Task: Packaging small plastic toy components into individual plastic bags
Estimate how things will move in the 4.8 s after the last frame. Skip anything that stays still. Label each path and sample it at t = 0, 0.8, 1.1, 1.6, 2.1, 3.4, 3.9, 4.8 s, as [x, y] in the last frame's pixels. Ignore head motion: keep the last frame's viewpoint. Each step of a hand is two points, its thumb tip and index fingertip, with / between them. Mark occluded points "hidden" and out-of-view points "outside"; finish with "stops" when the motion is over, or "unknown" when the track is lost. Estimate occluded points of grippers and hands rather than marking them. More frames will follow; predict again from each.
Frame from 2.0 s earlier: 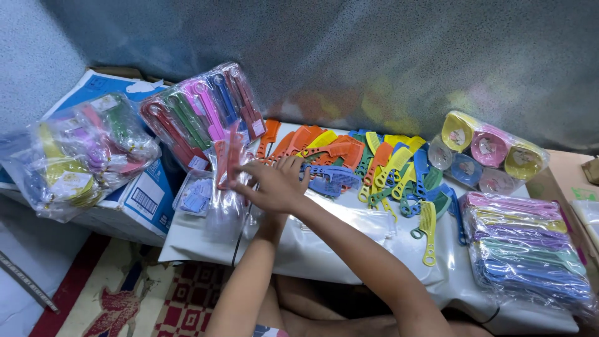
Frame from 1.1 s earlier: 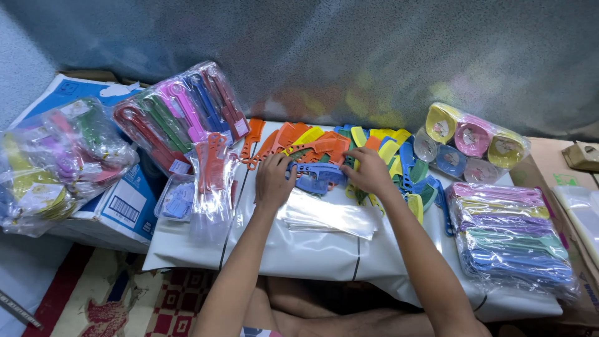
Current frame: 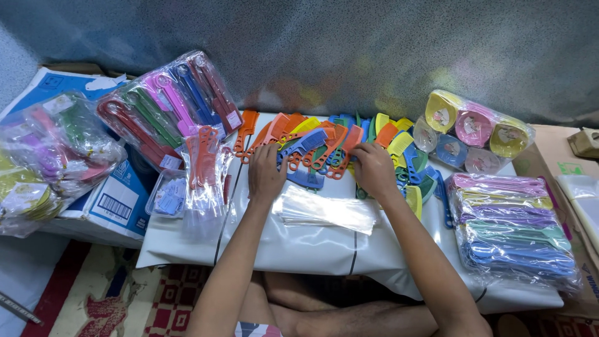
orange plastic comb: hidden hidden hidden hidden [309, 170] [315, 157] [313, 157] [309, 156]
left hand: [287, 157]/[281, 148] [290, 159]/[282, 147] [291, 159]/[282, 148] [291, 159]/[282, 150] [291, 160]/[282, 150] [293, 157]/[293, 152] [285, 153]/[288, 147] [283, 152]/[285, 148]
right hand: [354, 158]/[350, 153] [319, 162]/[326, 167] [329, 166]/[327, 166] [318, 170]/[325, 167] [326, 176]/[330, 170] [330, 159]/[327, 152] stops

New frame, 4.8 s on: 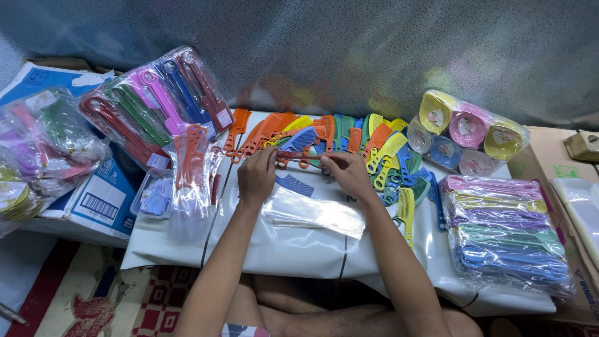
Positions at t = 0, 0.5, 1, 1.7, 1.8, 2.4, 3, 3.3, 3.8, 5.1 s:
orange plastic comb: [301, 156] [303, 162] [310, 153] [331, 126] [331, 127] [331, 125] [326, 140] [341, 166] [341, 167] [315, 163]
clear plastic bag: hidden hidden hidden hidden hidden [314, 209] [253, 149] [275, 152] [267, 158] [249, 154]
left hand: [274, 152]/[276, 148] [287, 159]/[278, 150] [285, 157]/[279, 147] [296, 170]/[293, 167] [302, 186]/[303, 177] [313, 199]/[310, 193] [274, 156]/[255, 146] [287, 156]/[276, 148] [284, 158]/[275, 148] [279, 155]/[274, 149]
right hand: [323, 158]/[319, 154] [323, 161]/[320, 162] [333, 150]/[331, 151] [342, 147]/[347, 142] [342, 146]/[346, 142] [342, 146]/[347, 138] [355, 139]/[351, 136] [356, 142]/[348, 147] [346, 148]/[338, 146] [317, 173]/[315, 158]

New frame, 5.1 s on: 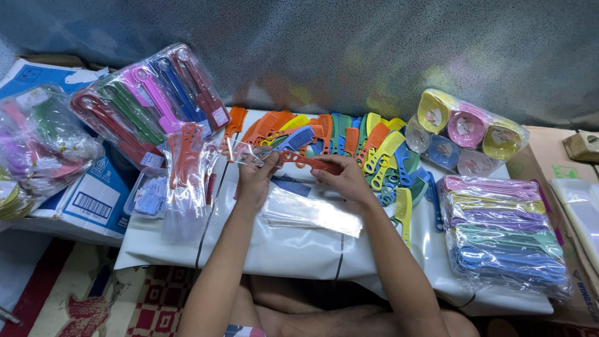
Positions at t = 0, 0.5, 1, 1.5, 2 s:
orange plastic comb: [312, 163] [306, 165] [307, 167] [310, 160] [296, 159]
clear plastic bag: [245, 154] [254, 156] [260, 162] [262, 157] [268, 159]
left hand: [275, 154]/[270, 148] [283, 158]/[275, 150] [295, 171]/[289, 152] [281, 157]/[279, 152] [288, 163]/[285, 157]

